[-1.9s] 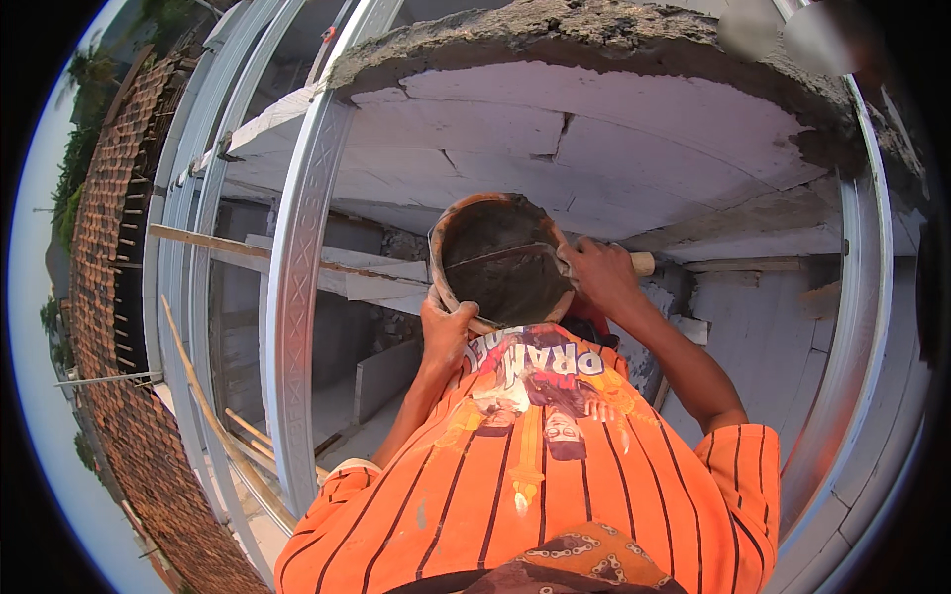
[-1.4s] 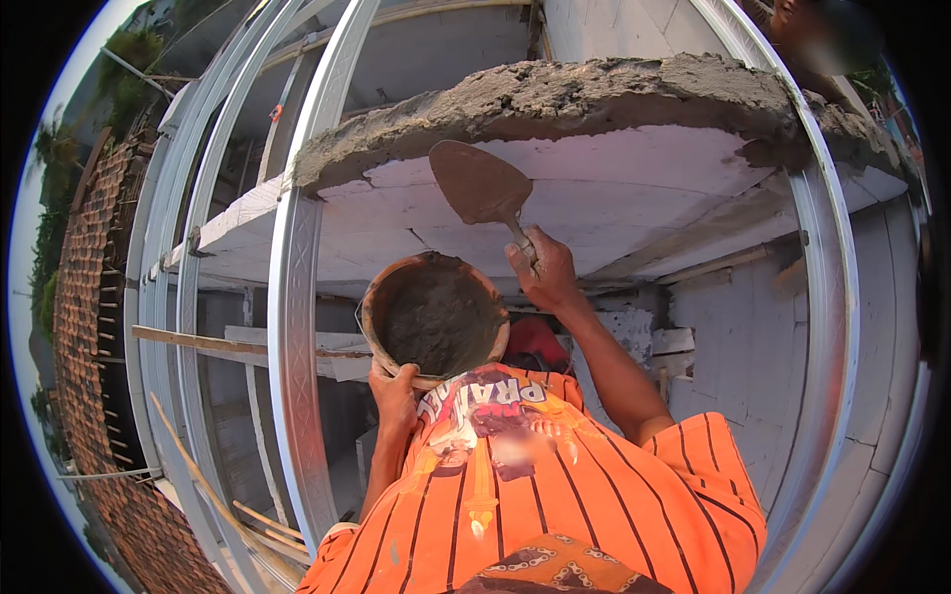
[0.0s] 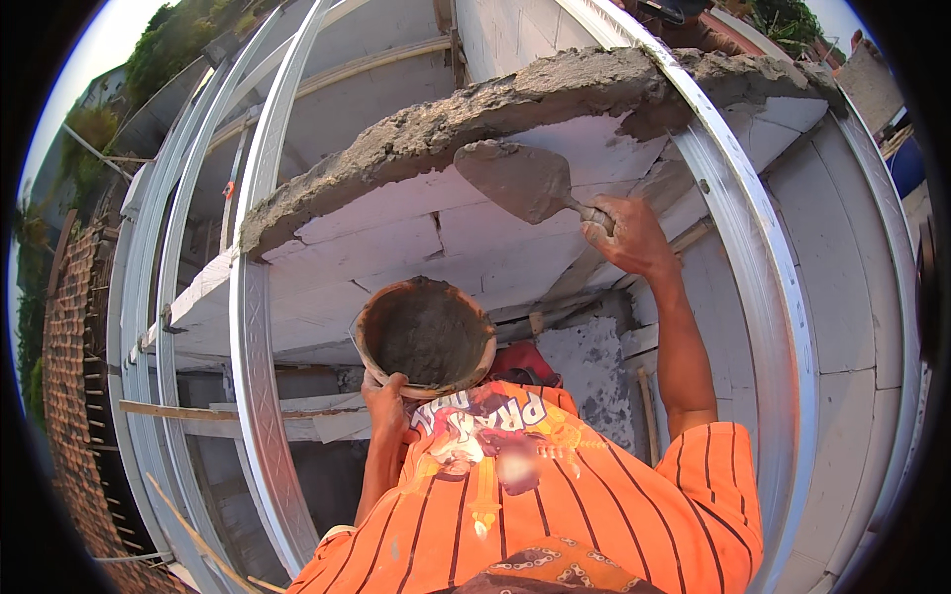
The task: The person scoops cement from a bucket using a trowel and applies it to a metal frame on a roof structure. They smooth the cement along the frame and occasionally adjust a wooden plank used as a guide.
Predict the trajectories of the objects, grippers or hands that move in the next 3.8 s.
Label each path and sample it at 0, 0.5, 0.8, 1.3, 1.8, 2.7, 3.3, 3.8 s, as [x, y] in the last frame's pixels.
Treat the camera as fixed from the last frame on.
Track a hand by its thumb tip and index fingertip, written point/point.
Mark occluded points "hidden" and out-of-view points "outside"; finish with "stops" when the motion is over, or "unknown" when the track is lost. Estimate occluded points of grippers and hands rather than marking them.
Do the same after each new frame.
trowel with wooden handle: [538, 190] [498, 191] [500, 233] [597, 171] [498, 210] [471, 363] [487, 181] [784, 63]
right hand: [582, 229]/[589, 226] [505, 256]/[510, 247] [519, 268]/[524, 259] [581, 209]/[570, 211] [527, 263]/[533, 259] [488, 361]/[501, 357] [565, 164]/[598, 194] [809, 72]/[816, 88]

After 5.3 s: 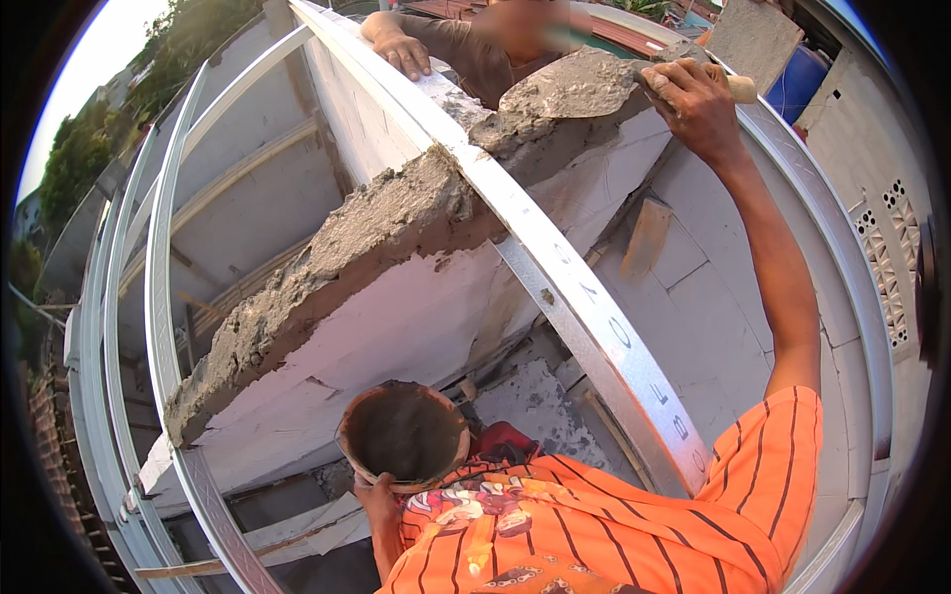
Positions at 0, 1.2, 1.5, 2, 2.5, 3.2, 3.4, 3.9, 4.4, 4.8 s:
trowel with wooden handle: [612, 83] [682, 138] [603, 107] [669, 88] [575, 81] [596, 58] [585, 124] [643, 110] [679, 22] [678, 31]
right hand: [664, 95]/[655, 74] [708, 170]/[704, 188] [657, 107]/[692, 141] [697, 84]/[727, 113] [630, 77]/[633, 51] [645, 71]/[660, 63] [644, 116]/[668, 118] [689, 98]/[719, 118] [682, 32]/[690, 11] [669, 63]/[668, 42]

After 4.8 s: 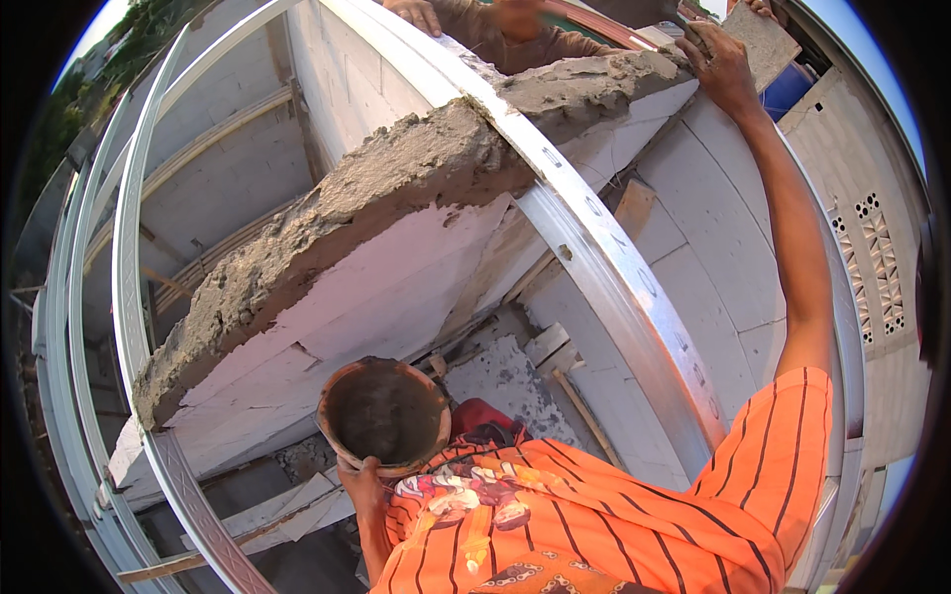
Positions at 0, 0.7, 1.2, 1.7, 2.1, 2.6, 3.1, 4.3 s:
orange mortar bucket: [383, 416] [380, 418] [387, 417] [388, 409] [364, 422] [349, 446] [348, 440] [350, 438]
trowel with wooden handle: [687, 27] [595, 136] [693, 135] [708, 90] [543, 188] [391, 395] [392, 424] [744, 46]
left hand: [374, 461]/[360, 442] [371, 461]/[355, 440] [376, 461]/[360, 439] [373, 455]/[357, 431] [356, 464]/[342, 444] [350, 473]/[338, 452] [340, 476]/[328, 453] [338, 472]/[320, 448]
right hand: [674, 53]/[676, 35] [632, 157]/[642, 147] [700, 163]/[700, 173] [742, 113]/[750, 120] [663, 226]/[659, 180] [416, 402]/[420, 396] [424, 425]/[436, 416] [759, 12]/[742, 15]

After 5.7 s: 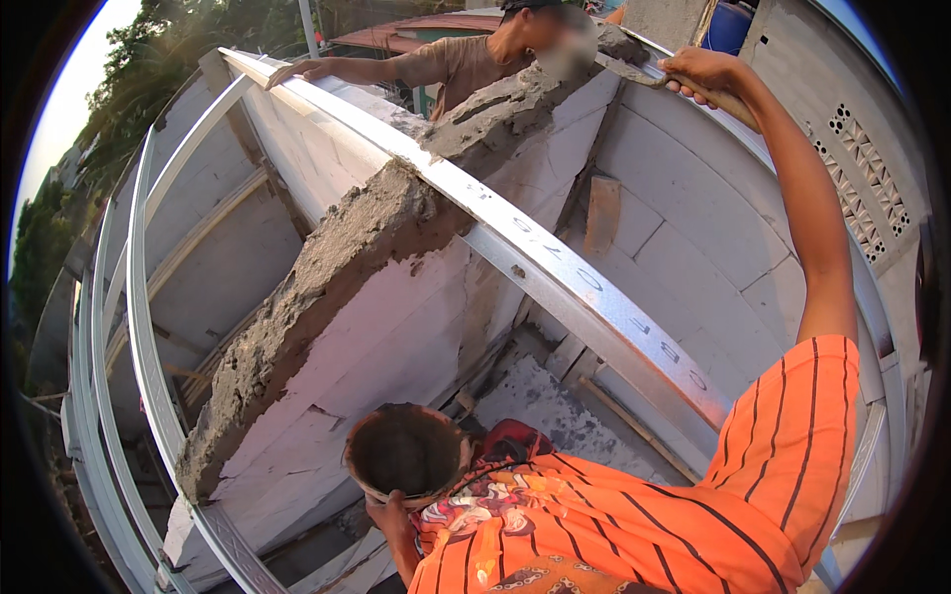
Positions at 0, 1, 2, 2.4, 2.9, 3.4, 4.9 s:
orange mortar bucket: [406, 454] [411, 454] [405, 463] [388, 476] outside [335, 580] [342, 562]
trowel with wooden handle: [651, 74] [612, 38] [513, 24] [402, 154] [248, 494] [327, 489] [379, 508]
left hand: [400, 495]/[382, 474] [410, 497]/[390, 478] [405, 497]/[386, 486] [381, 518]/[372, 516] outside [339, 593]/outside [351, 586]/[351, 591]
right hand: [662, 66]/[684, 89] [628, 30]/[647, 37] [576, 52]/[579, 45] [491, 129]/[481, 84] [269, 477]/[257, 468] [365, 496]/[366, 478] [391, 484]/[379, 480]

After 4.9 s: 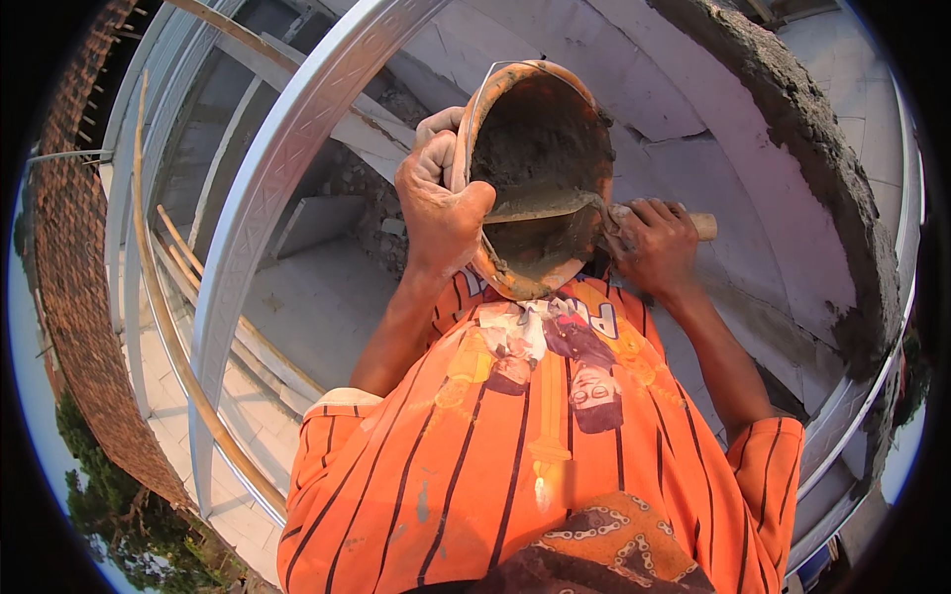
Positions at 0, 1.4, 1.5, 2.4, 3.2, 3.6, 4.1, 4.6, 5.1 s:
orange mortar bucket: [532, 178] [525, 189] [526, 190] [534, 191] [541, 186] [542, 206] [541, 183] [542, 169] [534, 167]
trowel with wooden handle: [572, 205] outside outside outside outside outside outside [648, 170] [595, 184]
left hand: [480, 188]/[471, 189] [503, 200]/[496, 201] [506, 202]/[502, 201] [518, 205]/[503, 204] [513, 204]/[508, 201] [508, 215]/[507, 206] [504, 208]/[506, 191] [504, 170]/[494, 166] [504, 184]/[489, 187]
right hand: [615, 227]/[620, 213] outside outside outside [795, 11]/outside outside outside [694, 225]/[708, 227] [628, 226]/[638, 217]

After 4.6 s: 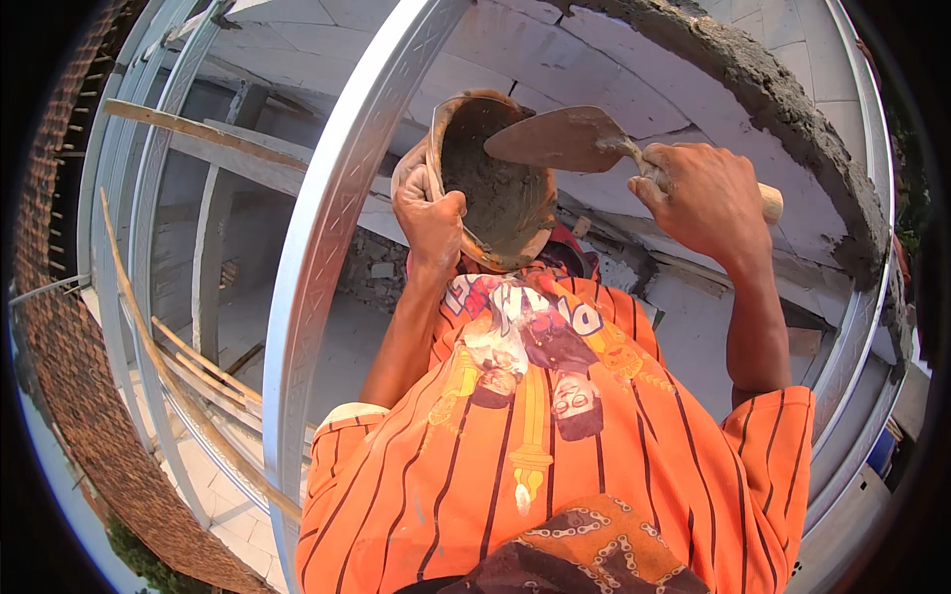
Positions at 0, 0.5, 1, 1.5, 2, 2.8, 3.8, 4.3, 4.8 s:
orange mortar bucket: [490, 180] [482, 182] [478, 178] [469, 182] [469, 179] [452, 201] [384, 271] [408, 308] [408, 273]
trowel with wooden handle: [587, 144] [546, 171] [505, 214] [533, 190] [564, 145] [513, 191] outside outside outside
left hand: [456, 194]/[446, 194] [461, 208]/[448, 216] [450, 211]/[434, 220] [444, 206]/[430, 215] [473, 202]/[455, 207] [424, 225]/[415, 212] [387, 317]/[373, 313] [416, 357]/[399, 348] [422, 325]/[398, 312]
right hand: [649, 179]/[663, 174] [590, 199]/[597, 186] [543, 235]/[552, 241] [579, 213]/[587, 212] [596, 183]/[609, 174] [568, 208]/[579, 210] outside outside outside

